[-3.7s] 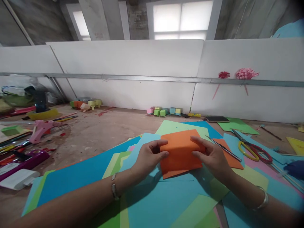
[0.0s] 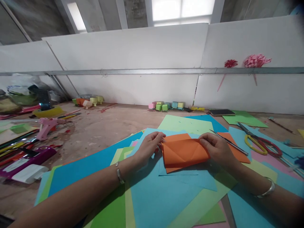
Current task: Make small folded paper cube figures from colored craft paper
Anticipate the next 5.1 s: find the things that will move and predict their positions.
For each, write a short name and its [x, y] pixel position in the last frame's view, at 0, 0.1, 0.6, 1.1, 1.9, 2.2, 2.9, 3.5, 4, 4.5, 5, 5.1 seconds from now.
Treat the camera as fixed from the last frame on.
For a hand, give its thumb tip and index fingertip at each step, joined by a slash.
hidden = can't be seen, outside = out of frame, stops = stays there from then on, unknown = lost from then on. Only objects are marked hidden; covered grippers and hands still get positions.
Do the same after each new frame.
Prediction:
left hand: [166, 135]/[165, 138] [171, 141]/[167, 144] [172, 144]/[171, 148] [170, 146]/[170, 151] [169, 147]/[170, 152] [168, 149]/[171, 152] [167, 147]/[171, 152] [167, 149]/[168, 153] [165, 149]/[168, 153] [163, 153]/[166, 158] [169, 153]/[172, 159] [168, 154]/[173, 158]
right hand: [201, 139]/[199, 142] [200, 139]/[199, 143] [198, 141]/[197, 145] [195, 142]/[195, 148] [194, 143]/[197, 150] [194, 143]/[198, 151] [194, 143]/[194, 148] stops

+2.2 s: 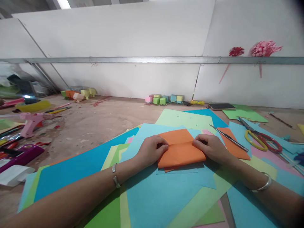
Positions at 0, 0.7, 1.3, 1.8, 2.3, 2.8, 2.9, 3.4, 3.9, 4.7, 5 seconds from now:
left hand: [166, 146]/[168, 149] [164, 145]/[169, 149] [164, 147]/[166, 151] [163, 146]/[165, 150] [160, 151]/[164, 156] [167, 150]/[170, 156] [166, 151]/[171, 156] [179, 147]/[176, 150] [184, 160]/[176, 153] [179, 165]/[176, 156] [173, 166]/[174, 155]

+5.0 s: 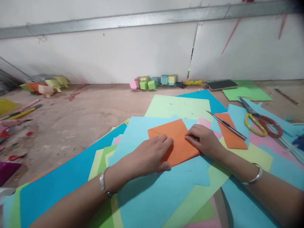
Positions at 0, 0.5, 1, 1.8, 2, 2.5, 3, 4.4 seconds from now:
left hand: [166, 165]/[167, 153] [164, 176]/[165, 154] [170, 162]/[178, 160] [171, 165]/[181, 152] [169, 165]/[180, 151] [170, 164]/[181, 152] [170, 166]/[181, 152] [169, 136]/[169, 143]
right hand: [188, 135]/[188, 140] [188, 135]/[188, 140] [192, 134]/[189, 137] [208, 175]/[197, 163] [203, 178]/[193, 164] [217, 172]/[204, 155] [210, 154]/[201, 150] [191, 133]/[190, 132]

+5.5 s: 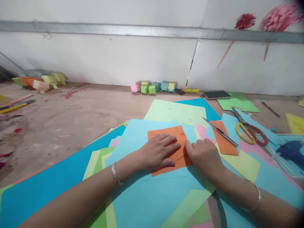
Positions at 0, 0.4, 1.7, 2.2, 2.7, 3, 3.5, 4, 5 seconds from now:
creased orange paper square: [173, 152] [174, 152] [175, 129] [171, 142] [171, 156] [177, 145] [183, 138] [180, 137] [182, 136]
left hand: [180, 167]/[179, 149] [177, 169]/[180, 148] [160, 126]/[159, 114] [174, 141]/[175, 138] [178, 159]/[182, 152] [171, 138]/[172, 132] [177, 146]/[181, 145] [164, 135]/[166, 132] [162, 131]/[167, 134]
right hand: [196, 149]/[190, 152] [204, 168]/[193, 157] [198, 142]/[193, 146] [189, 149]/[188, 155] [189, 192]/[175, 190] [206, 150]/[197, 158] [202, 136]/[200, 136] [198, 137]/[195, 134] [207, 131]/[198, 133]

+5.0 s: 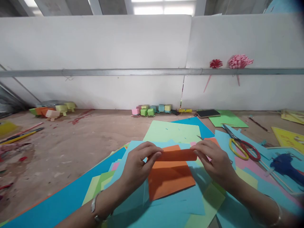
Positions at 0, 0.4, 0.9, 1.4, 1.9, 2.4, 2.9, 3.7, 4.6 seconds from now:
creased orange paper square: [176, 155] [175, 161] [174, 171] [173, 171] [174, 170] [177, 171] [178, 172] [175, 173] [178, 171]
left hand: [159, 152]/[163, 154] [158, 155]/[161, 157] [157, 162]/[159, 163] [153, 163]/[158, 165] [157, 164]/[163, 169] [175, 161]/[167, 164] [180, 181]/[167, 166] [164, 190]/[164, 171] [172, 185]/[178, 166]
right hand: [197, 149]/[190, 152] [193, 150]/[190, 154] [188, 155]/[188, 162] [187, 157]/[189, 164] [187, 158]/[189, 163] [187, 157]/[189, 163] [187, 157]/[189, 163] [187, 158]/[189, 163] [195, 203]/[182, 183]

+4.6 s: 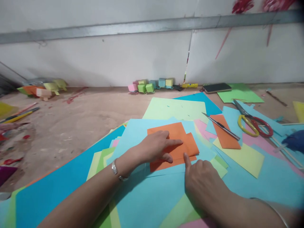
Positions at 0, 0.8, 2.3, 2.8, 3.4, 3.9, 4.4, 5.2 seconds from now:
creased orange paper square: [180, 148] [177, 148] [184, 159] [186, 164] [189, 155] [185, 140] [176, 144] [178, 143]
left hand: [174, 160]/[180, 143] [178, 161]/[177, 142] [178, 131]/[170, 143] [180, 131]/[173, 142] [184, 137]/[174, 145] [180, 140]/[177, 137] [161, 139]/[169, 142] [167, 146]/[169, 136]
right hand: [196, 174]/[183, 158] [202, 156]/[197, 163] [193, 134]/[203, 143] [194, 132]/[195, 141] [198, 129]/[197, 137] [203, 122]/[202, 129] [197, 142]/[194, 145] [197, 143]/[194, 145]

